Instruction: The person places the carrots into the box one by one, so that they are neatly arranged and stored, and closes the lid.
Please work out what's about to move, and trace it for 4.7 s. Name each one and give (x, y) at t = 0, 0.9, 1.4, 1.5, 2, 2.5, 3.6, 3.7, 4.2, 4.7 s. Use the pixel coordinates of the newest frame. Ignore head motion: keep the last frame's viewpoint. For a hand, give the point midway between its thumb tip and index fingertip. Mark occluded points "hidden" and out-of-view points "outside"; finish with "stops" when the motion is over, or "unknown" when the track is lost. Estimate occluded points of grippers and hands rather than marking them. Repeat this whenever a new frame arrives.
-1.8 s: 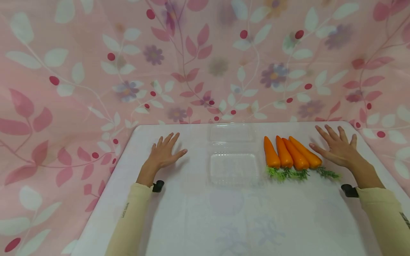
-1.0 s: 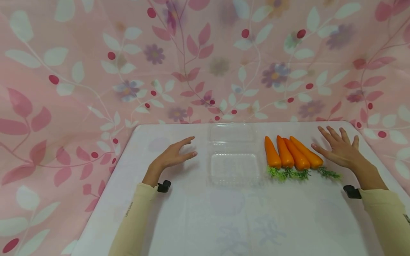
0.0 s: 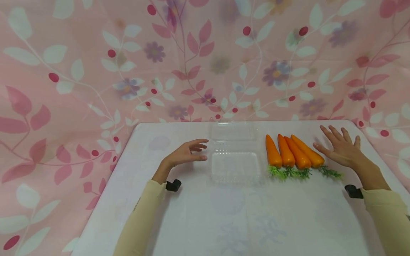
orange toy carrot with green leaves: (309, 153) (309, 153) (309, 153) (309, 153) (309, 153) (309, 153) (310, 153) (311, 153) (313, 151) (318, 150)
right hand: (319, 136) (318, 134) (318, 134) (317, 135) (314, 144) (314, 148) (313, 153) (313, 153) (317, 152) (322, 151)

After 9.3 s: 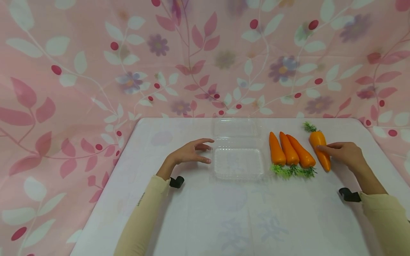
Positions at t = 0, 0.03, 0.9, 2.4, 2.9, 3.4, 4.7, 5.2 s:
orange toy carrot with green leaves: (320, 149) (320, 149) (322, 144) (295, 136) (283, 137) (269, 140) (249, 150) (247, 153)
right hand: (327, 149) (327, 149) (327, 142) (297, 136) (285, 137) (270, 140) (247, 151) (244, 154)

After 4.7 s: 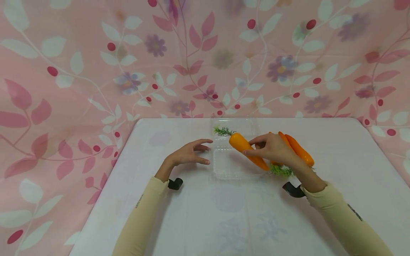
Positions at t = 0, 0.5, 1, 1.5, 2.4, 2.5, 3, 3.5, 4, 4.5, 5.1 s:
orange toy carrot with green leaves: (247, 150) (245, 154) (241, 158) (240, 163) (237, 168) stops
right hand: (245, 152) (242, 155) (239, 160) (237, 165) (235, 170) (235, 171) (235, 172) (235, 172) (234, 170) (233, 167) (231, 172)

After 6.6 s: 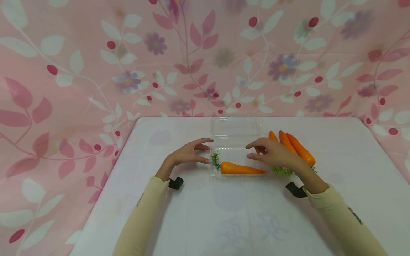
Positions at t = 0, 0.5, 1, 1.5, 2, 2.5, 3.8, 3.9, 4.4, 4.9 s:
orange toy carrot with green leaves: (302, 151) (302, 151) (302, 151) (302, 151) (302, 151) (301, 151) (307, 150) (308, 150) (313, 147) (314, 145)
right hand: (247, 155) (262, 148) (276, 145) (289, 144) (297, 146) (301, 148) (309, 151) (310, 151) (317, 150) (321, 150)

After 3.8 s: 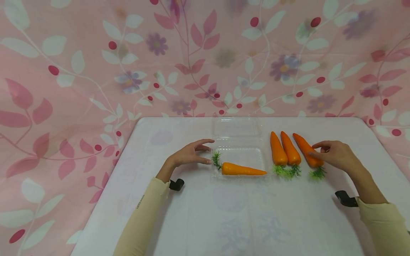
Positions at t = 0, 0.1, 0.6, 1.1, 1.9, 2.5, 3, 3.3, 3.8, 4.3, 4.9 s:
orange toy carrot with green leaves: (309, 152) (310, 152) (315, 149) (316, 147) (319, 147) (320, 151) (318, 150) (320, 150) (323, 152) (321, 152) (319, 151)
right hand: (311, 152) (312, 152) (319, 151) (323, 151) (325, 147) (325, 151) (325, 153) (327, 149) (331, 146) (331, 151) (325, 151)

